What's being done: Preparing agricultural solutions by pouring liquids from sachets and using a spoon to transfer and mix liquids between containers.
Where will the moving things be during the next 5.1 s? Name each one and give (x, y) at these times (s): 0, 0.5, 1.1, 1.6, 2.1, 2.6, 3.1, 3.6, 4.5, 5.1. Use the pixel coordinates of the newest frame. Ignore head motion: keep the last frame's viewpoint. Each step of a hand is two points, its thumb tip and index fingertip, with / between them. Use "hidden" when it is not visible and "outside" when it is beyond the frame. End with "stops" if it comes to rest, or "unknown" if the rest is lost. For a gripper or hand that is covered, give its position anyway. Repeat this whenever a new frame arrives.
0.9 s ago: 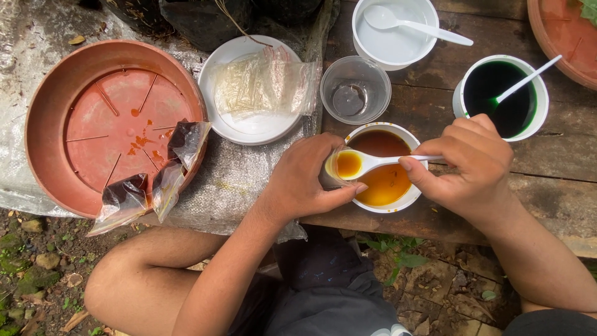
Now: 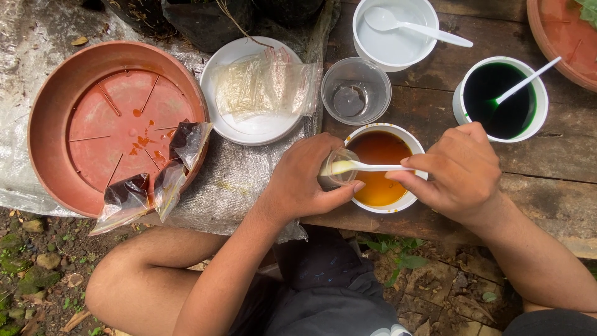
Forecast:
white plastic spoon: (373, 168) (416, 136) (408, 148) (406, 150) (405, 149) (411, 140) (395, 154) (376, 168) (416, 138) (405, 155)
right hand: (385, 171)/(409, 167) (436, 130)/(447, 138) (424, 141)/(437, 147) (418, 146)/(435, 148) (420, 144)/(436, 147) (431, 134)/(446, 141) (413, 153)/(431, 155) (389, 174)/(413, 169) (436, 142)/(454, 141) (420, 156)/(432, 156)

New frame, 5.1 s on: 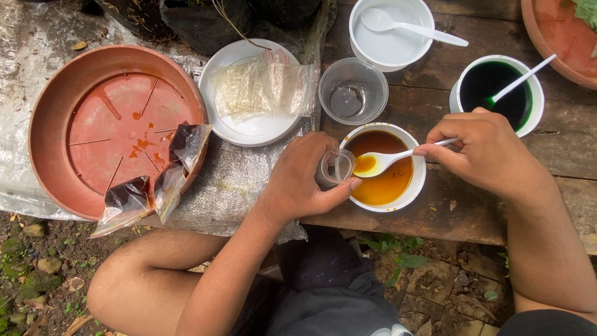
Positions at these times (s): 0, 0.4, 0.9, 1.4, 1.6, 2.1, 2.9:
white plastic spoon: (403, 154) (399, 153) (395, 146) (393, 143) (395, 142) (398, 139) (399, 139)
right hand: (417, 154)/(430, 154) (415, 149)/(430, 147) (410, 146)/(428, 141) (408, 142)/(424, 138) (413, 140)/(428, 138) (416, 137)/(434, 135) (420, 136)/(436, 135)

